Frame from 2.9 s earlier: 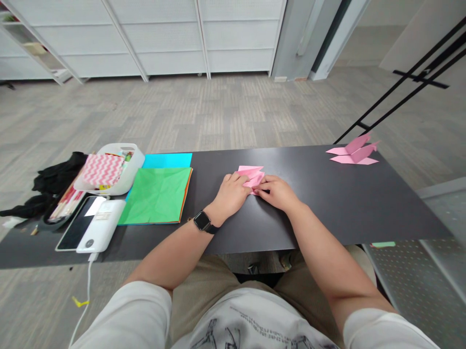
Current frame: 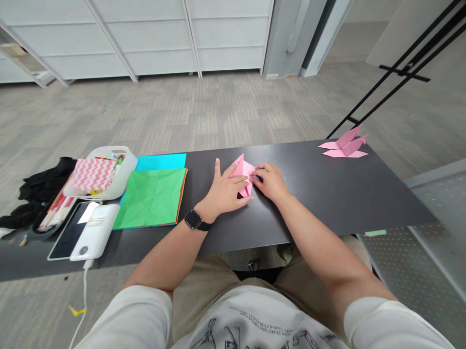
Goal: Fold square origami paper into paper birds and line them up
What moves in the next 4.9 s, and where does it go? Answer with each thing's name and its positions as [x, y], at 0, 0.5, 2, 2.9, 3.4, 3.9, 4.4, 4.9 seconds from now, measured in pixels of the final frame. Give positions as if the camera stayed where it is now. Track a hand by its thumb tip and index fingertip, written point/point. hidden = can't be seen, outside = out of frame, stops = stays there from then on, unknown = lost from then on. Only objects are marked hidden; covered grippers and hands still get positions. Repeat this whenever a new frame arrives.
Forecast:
pink origami paper: [244, 174] [242, 174] [242, 175] [244, 177] [244, 183] [244, 183] [247, 186] [249, 192]
left hand: [251, 198]/[252, 185] [248, 206]/[249, 187] [248, 205]/[249, 188] [235, 178]/[237, 178] [235, 181]/[236, 179] [236, 183]/[238, 180] [240, 188]/[243, 181] [243, 191]/[246, 185]
right hand: [252, 178]/[250, 176] [251, 180]/[249, 177] [248, 198]/[248, 177] [252, 188]/[248, 180] stops

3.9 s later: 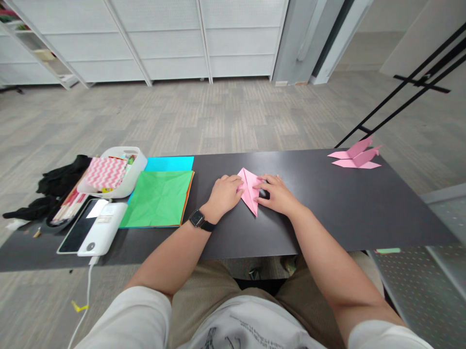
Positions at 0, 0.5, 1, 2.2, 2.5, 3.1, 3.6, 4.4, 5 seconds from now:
pink origami paper: [250, 189] [252, 193] [254, 198] [253, 197] [254, 197] [254, 193] [256, 190] [258, 187] [258, 186]
left hand: [242, 189]/[244, 185] [246, 194]/[249, 187] [249, 197]/[251, 191] [246, 186]/[248, 176] [245, 187]/[249, 176] [244, 183]/[247, 172] [248, 190]/[249, 177] [257, 206]/[257, 183] [261, 216]/[264, 187]
right hand: [256, 199]/[253, 191] [257, 195]/[255, 190] [255, 196]/[251, 188] [254, 197]/[250, 188] [254, 197]/[250, 187] [256, 193]/[254, 183] [257, 189]/[256, 180] [259, 186]/[259, 177] [261, 186]/[259, 177]

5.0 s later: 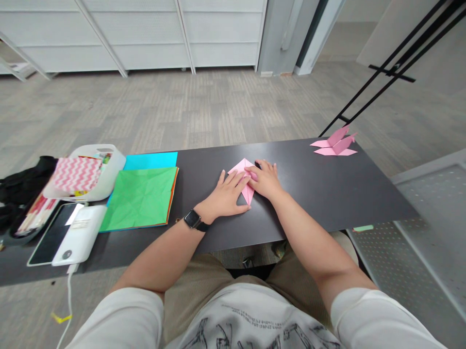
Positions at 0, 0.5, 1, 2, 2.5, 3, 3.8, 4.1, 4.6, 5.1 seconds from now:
pink origami paper: [245, 178] [245, 178] [245, 178] [236, 166] [239, 179] [237, 177] [235, 180] [235, 178] [234, 177] [238, 179]
left hand: [249, 207]/[250, 178] [245, 196]/[243, 182] [241, 189]/[242, 183] [227, 171]/[223, 172] [231, 188]/[234, 185] [238, 190]/[235, 188] [226, 178]/[232, 180] [231, 183]/[235, 178] [229, 181]/[237, 178] [231, 190]/[241, 185]
right hand: [247, 178]/[246, 169] [246, 179]/[245, 169] [252, 176]/[253, 173] [258, 164]/[264, 146] [242, 191]/[240, 183] [244, 187]/[243, 189] [248, 194]/[229, 188] [254, 186]/[237, 177] [251, 184]/[236, 178] [250, 182]/[244, 184]

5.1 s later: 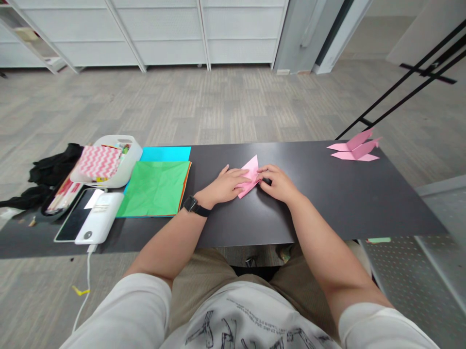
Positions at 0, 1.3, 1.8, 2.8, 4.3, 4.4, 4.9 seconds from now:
right hand: [261, 182]/[255, 183] [259, 178]/[258, 178] [257, 178]/[257, 179] [258, 176]/[257, 172] [255, 190]/[254, 170] stops

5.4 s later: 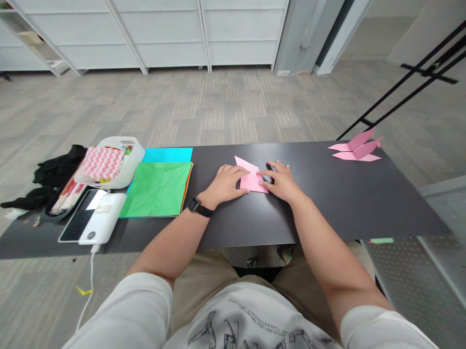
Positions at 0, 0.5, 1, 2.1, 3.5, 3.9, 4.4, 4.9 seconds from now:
left hand: [248, 191]/[251, 175] [247, 182]/[252, 175] [242, 178]/[244, 178] [239, 177]/[239, 178] [246, 185]/[251, 184] [247, 187]/[253, 182] [249, 195]/[252, 196] [250, 204]/[251, 202]
right hand: [260, 183]/[257, 175] [260, 183]/[257, 174] [258, 182]/[255, 181] [253, 188]/[248, 190] [258, 181]/[250, 176] stops

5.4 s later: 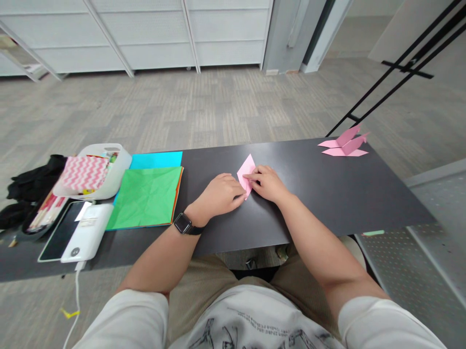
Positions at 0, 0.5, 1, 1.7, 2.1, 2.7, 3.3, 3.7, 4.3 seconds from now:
left hand: [245, 197]/[245, 199] [241, 193]/[244, 190] [242, 200]/[243, 202] [235, 182]/[237, 176] [234, 180]/[236, 174] [235, 182]/[238, 176] [235, 181]/[238, 176] [236, 181]/[237, 180] [236, 181]/[239, 184]

